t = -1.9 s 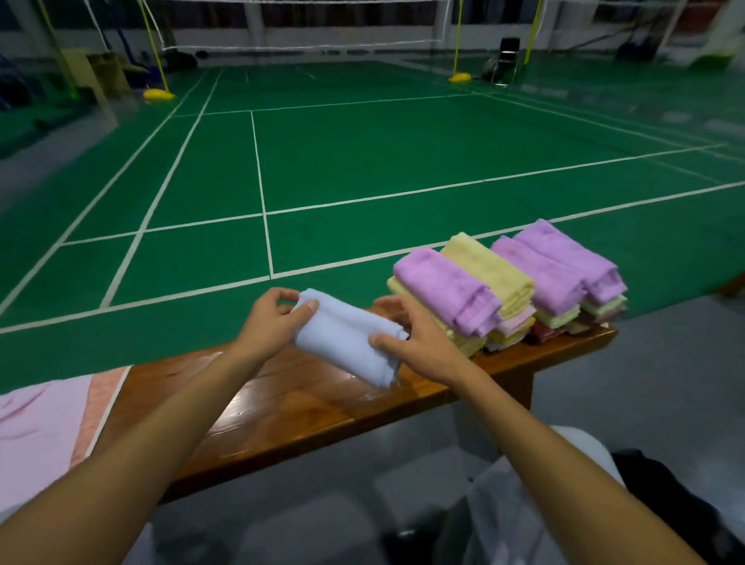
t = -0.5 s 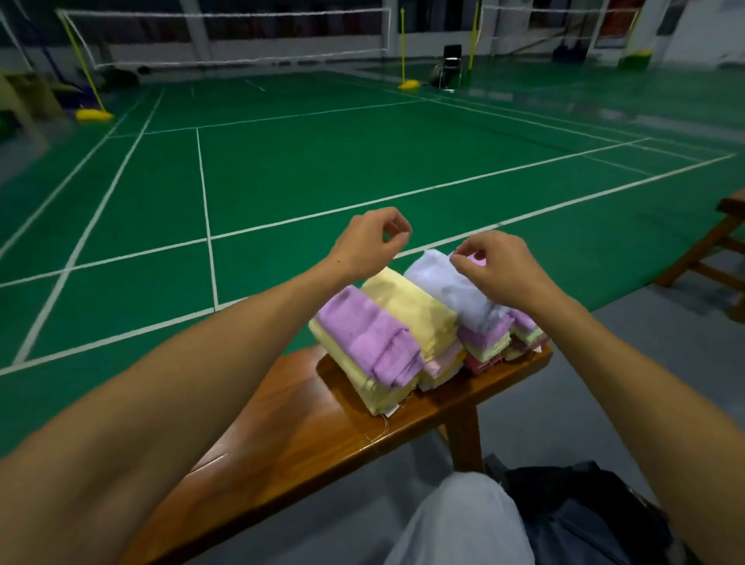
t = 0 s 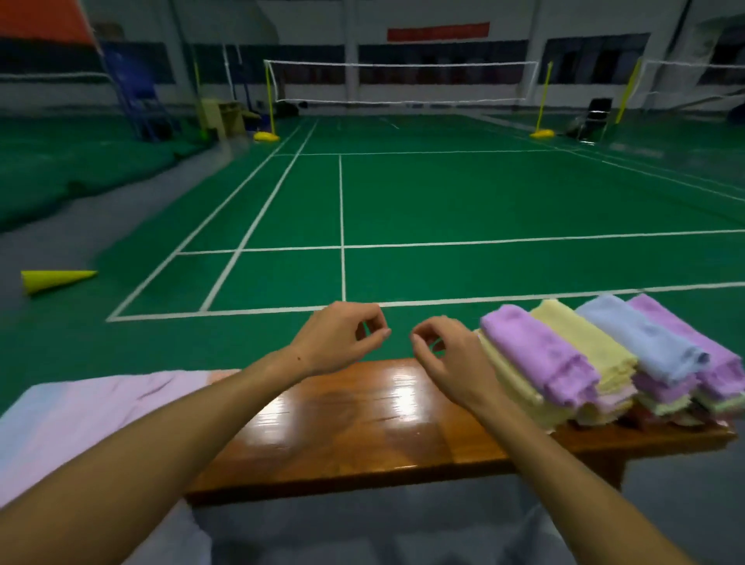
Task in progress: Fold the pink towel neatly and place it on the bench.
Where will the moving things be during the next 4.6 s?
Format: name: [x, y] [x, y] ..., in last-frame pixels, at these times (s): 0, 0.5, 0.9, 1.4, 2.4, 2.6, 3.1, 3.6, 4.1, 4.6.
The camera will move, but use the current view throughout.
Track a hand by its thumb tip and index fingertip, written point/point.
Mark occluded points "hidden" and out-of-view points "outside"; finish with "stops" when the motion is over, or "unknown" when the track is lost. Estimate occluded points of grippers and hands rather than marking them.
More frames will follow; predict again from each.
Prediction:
pale pink towel: [99, 425] [99, 425] [98, 443] [126, 441] [366, 425] [362, 426] [353, 435] [350, 408] [360, 353] [360, 340]
left hand: [388, 332]/[380, 336] [133, 430]/[127, 436] [90, 446]/[71, 441] [107, 397]/[93, 413] [309, 400]/[300, 401] [294, 409]/[272, 394] [292, 402]/[296, 389] [264, 317]/[269, 303] [255, 259]/[250, 238] [249, 249]/[245, 248]
right hand: [414, 339]/[414, 342] [186, 425]/[192, 423] [175, 427]/[182, 429] [220, 385]/[217, 387] [438, 392]/[447, 397] [431, 392]/[427, 379] [439, 383]/[433, 377] [448, 311]/[448, 290] [455, 271]/[459, 249] [456, 272]/[481, 272]

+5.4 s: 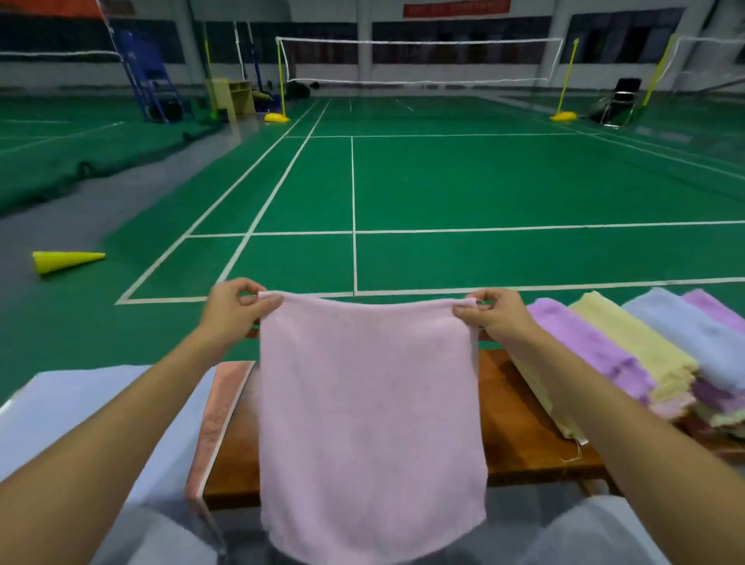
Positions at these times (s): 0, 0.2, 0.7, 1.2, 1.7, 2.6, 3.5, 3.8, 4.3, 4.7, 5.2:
pale pink towel: [372, 425] [367, 422] [367, 427] [373, 429] [366, 425] [354, 430] [350, 410] [363, 387] [388, 304] [401, 349] [390, 419]
left hand: [280, 299]/[266, 300] [284, 324]/[272, 327] [296, 344]/[295, 341] [367, 394]/[369, 392] [409, 411]/[424, 402] [385, 391]/[368, 387] [359, 352]/[335, 355] [355, 305]/[321, 308] [344, 232]/[323, 228] [343, 239]/[332, 210] [350, 330]/[348, 322]
right hand: [454, 314]/[465, 307] [430, 332]/[434, 327] [439, 361]/[443, 355] [436, 405]/[450, 408] [414, 416]/[404, 398] [429, 397]/[420, 399] [426, 351]/[418, 341] [424, 304]/[414, 295] [435, 232]/[438, 238] [460, 245]/[464, 239] [409, 329]/[413, 329]

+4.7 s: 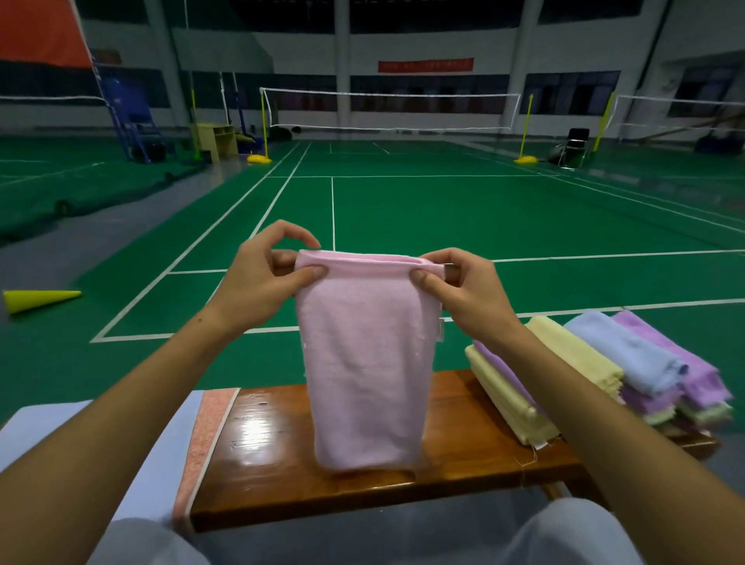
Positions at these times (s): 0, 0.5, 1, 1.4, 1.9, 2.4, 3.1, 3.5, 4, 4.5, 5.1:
pale pink towel: [370, 359] [367, 435] [368, 448] [367, 448] [367, 448] [367, 428] [369, 439] [360, 445] [363, 438] [360, 428] [358, 438]
left hand: [322, 271]/[314, 249] [330, 354]/[328, 346] [323, 362]/[320, 358] [338, 431]/[342, 428] [328, 494]/[349, 484] [343, 440]/[342, 439] [325, 398]/[319, 404] [357, 440]/[357, 412] [359, 499]/[355, 464] [340, 437]/[340, 433] [322, 406]/[323, 397]
right hand: [416, 275]/[420, 270] [384, 352]/[387, 351] [404, 368]/[398, 363] [397, 424]/[391, 421] [400, 504]/[390, 463] [396, 493]/[393, 458] [397, 395]/[403, 404] [370, 426]/[368, 406] [384, 447]/[378, 432] [388, 453]/[385, 437] [392, 400]/[401, 386]

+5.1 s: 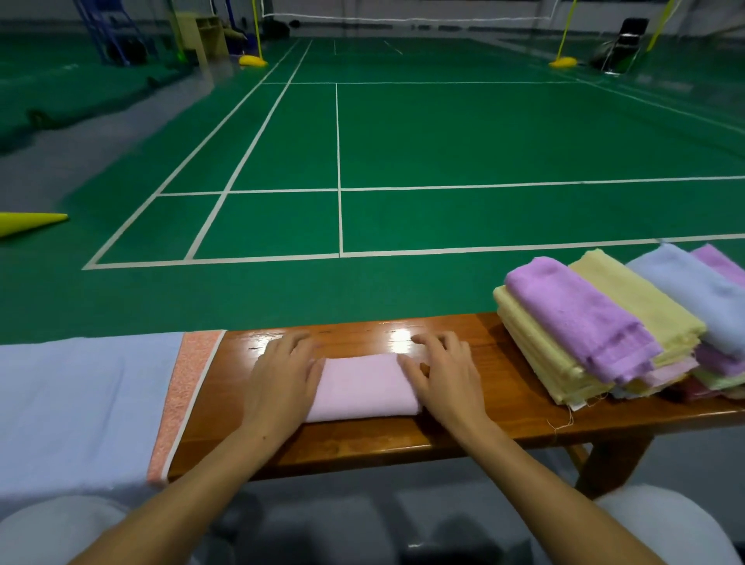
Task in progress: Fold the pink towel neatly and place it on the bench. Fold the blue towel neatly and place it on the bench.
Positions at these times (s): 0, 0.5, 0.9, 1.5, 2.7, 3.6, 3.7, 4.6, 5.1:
pale pink towel: [362, 388] [355, 391] [372, 389] [475, 342] [486, 352] stops
light blue towel: [82, 417] [82, 417] [82, 417] [82, 417] [82, 417] [151, 413] [160, 411] [161, 431] [223, 414]
orange towel with white trim: [185, 402] [185, 402] [185, 402] [185, 402] [185, 402] [164, 349] [161, 351] [68, 357] outside
left hand: [318, 359]/[319, 347] [329, 371]/[303, 362] [358, 366]/[347, 354] [472, 301]/[445, 291] [159, 377]/[161, 380] [21, 431]/outside [25, 427]/outside [152, 280]/[153, 293] [139, 370]/[137, 367]
right hand: [404, 353]/[414, 336] [386, 397]/[386, 362] [374, 397]/[389, 350] [506, 350]/[513, 330] [231, 360]/[232, 365] [200, 373]/[192, 375] [203, 371]/[189, 378] [151, 402]/[151, 398] [273, 354]/[257, 350]

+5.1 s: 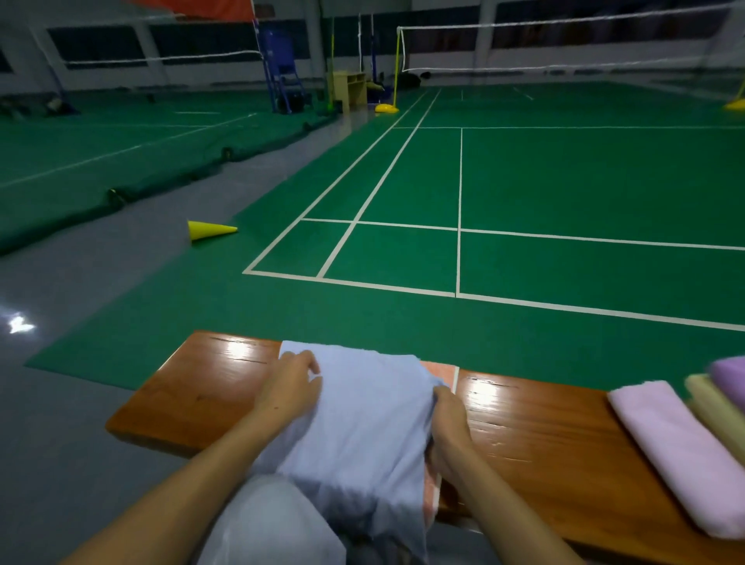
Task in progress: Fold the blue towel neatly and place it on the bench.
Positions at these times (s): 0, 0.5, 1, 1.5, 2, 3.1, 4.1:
light blue towel: [355, 431] [352, 433] [356, 444] [405, 442] [491, 487] [537, 469] [603, 413]
orange towel with white trim: [440, 379] [440, 379] [440, 379] [303, 422] [348, 438] [339, 423] [339, 423]
left hand: [315, 377]/[313, 373] [313, 341]/[298, 362] [343, 417]/[359, 390] [318, 429]/[317, 381] [407, 441]/[412, 405] [437, 353]/[435, 336] [448, 256]/[438, 251]
right hand: [427, 390]/[411, 382] [424, 385]/[414, 382] [374, 393]/[392, 387] [503, 393]/[500, 382] [528, 426]/[528, 422] [680, 380]/[670, 386] outside

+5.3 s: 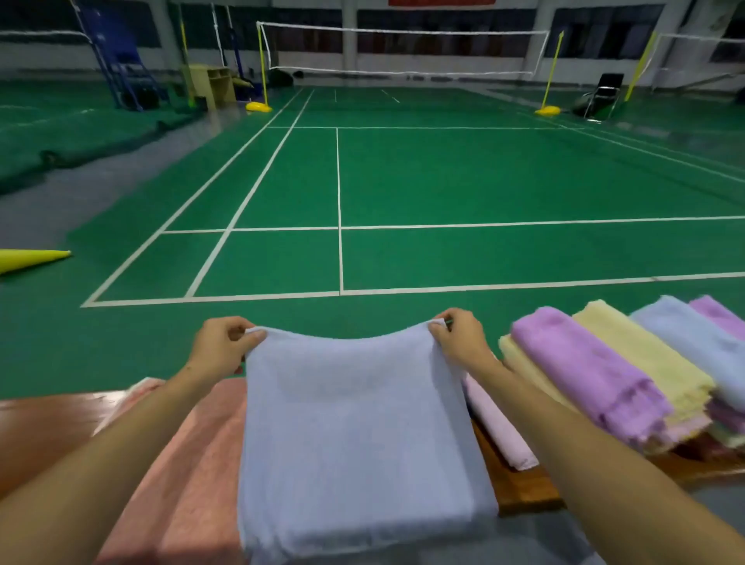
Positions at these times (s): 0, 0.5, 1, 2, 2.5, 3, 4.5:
light blue towel: [361, 443] [360, 458] [364, 458] [346, 465] [340, 469] [323, 454] [401, 372]
left hand: [262, 333]/[256, 341] [278, 355]/[271, 352] [364, 424]/[363, 425] [371, 416]/[386, 425] [353, 430]/[366, 428] [331, 409]/[342, 407] [322, 268]/[316, 265]
right hand: [433, 325]/[434, 329] [434, 344]/[430, 329] [456, 416]/[469, 417] [448, 504]/[456, 497] [433, 425]/[438, 435] [390, 386]/[379, 373] [466, 281]/[475, 281]

